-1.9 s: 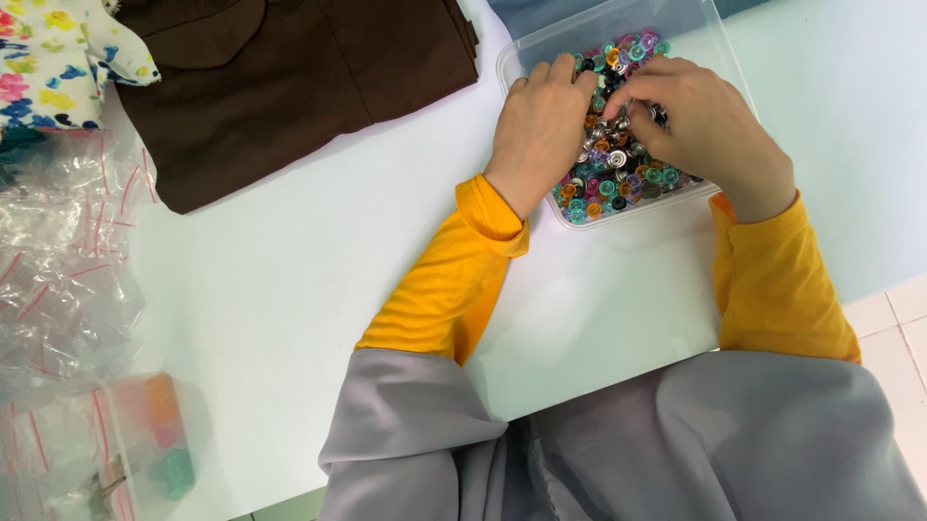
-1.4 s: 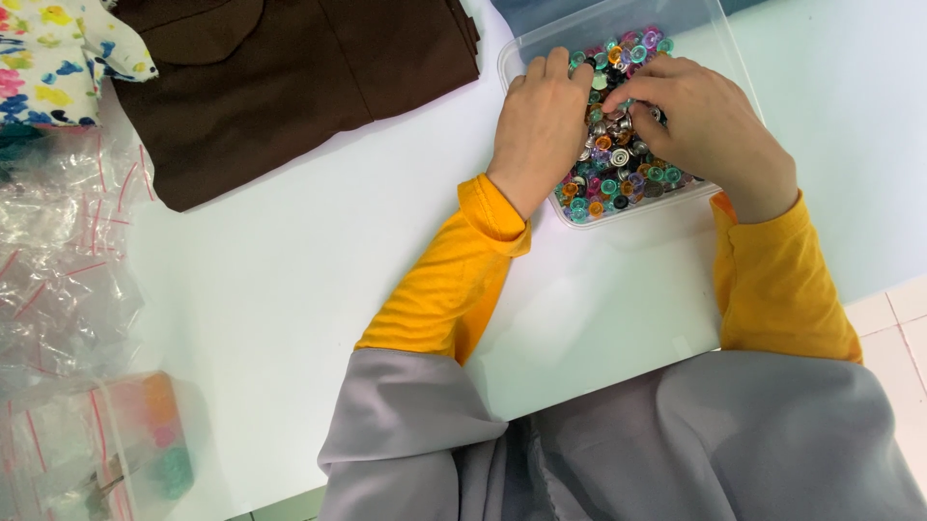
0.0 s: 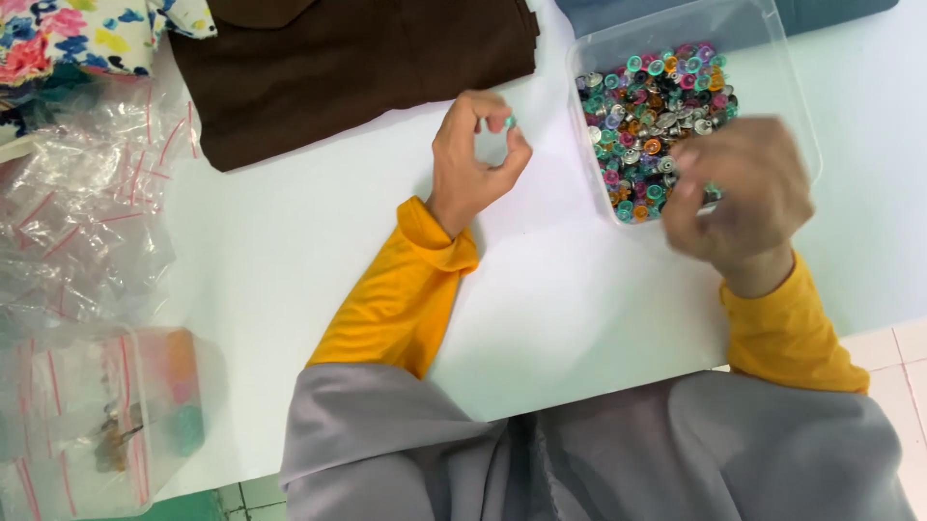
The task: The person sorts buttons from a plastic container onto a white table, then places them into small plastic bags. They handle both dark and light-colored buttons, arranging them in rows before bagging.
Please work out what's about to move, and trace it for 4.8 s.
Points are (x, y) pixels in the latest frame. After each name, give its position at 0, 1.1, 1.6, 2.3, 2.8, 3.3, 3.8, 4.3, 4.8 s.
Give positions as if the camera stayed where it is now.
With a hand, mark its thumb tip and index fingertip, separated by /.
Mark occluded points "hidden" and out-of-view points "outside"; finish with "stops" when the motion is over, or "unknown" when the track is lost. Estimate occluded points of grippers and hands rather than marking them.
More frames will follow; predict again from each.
translucent teal button: (511, 123) (432, 171) stops
translucent teal button: hidden hidden hidden hidden hidden hidden (628, 92) (583, 107) (344, 176)
translucent teal button: hidden hidden hidden hidden hidden hidden (644, 101) (597, 118) hidden
left hand: (512, 132)/(503, 122) (432, 186)/(430, 170) (429, 183)/(426, 165) (509, 177)/(505, 153) (599, 143)/(608, 139) (598, 127)/(603, 137) (614, 96)/(625, 93) (579, 116)/(595, 111) (345, 185)/(330, 168)
right hand: (699, 164)/(683, 168) (468, 166)/(460, 160) (467, 169)/(462, 156) (541, 202)/(526, 191) (625, 161)/(632, 150) (632, 141)/(642, 152) (657, 107)/(643, 90) (597, 125)/(596, 107) (447, 237)/(444, 236)

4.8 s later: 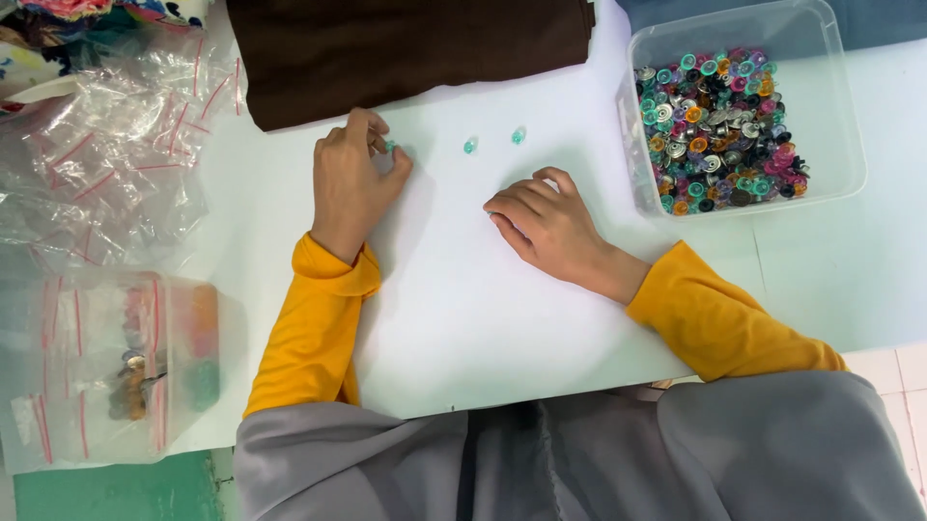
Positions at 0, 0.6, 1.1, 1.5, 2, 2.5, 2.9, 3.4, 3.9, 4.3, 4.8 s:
translucent teal button: (388, 146) (379, 163) stops
left hand: (393, 153)/(383, 134) (377, 174)/(376, 154) (376, 175)/(372, 158) (383, 181)/(366, 153) (528, 219)/(533, 209) (668, 136)/(687, 113) (659, 116)/(672, 132) (681, 116)/(710, 102) (650, 125)/(667, 137) (692, 107)/(708, 100) (686, 114)/(695, 126)
right hand: (494, 212)/(490, 210) (422, 153)/(420, 154) (418, 159)/(414, 153) (441, 167)/(441, 153) (592, 190)/(594, 179) (691, 161)/(713, 136) (705, 138)/(702, 112) (705, 146)/(719, 122) (726, 123)/(721, 114) (757, 101)/(743, 90) (767, 94)/(743, 84)

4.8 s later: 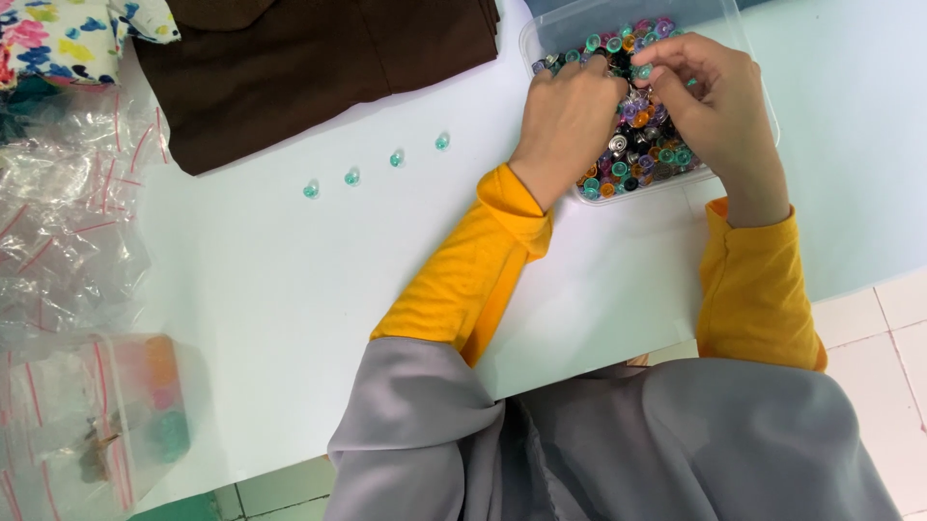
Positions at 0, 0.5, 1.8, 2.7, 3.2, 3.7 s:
translucent teal button: (643, 71) (647, 69) (438, 143) stops
left hand: (598, 98)/(609, 108) (618, 83)/(632, 69) (385, 175)/(372, 140) (398, 173)/(394, 150) (432, 210)/(428, 183) (583, 140)/(591, 144)
right hand: (658, 70)/(634, 63) (662, 73)/(641, 60) (448, 155)/(433, 137) (445, 156)/(432, 141) (447, 201)/(426, 194) (623, 117)/(603, 108)

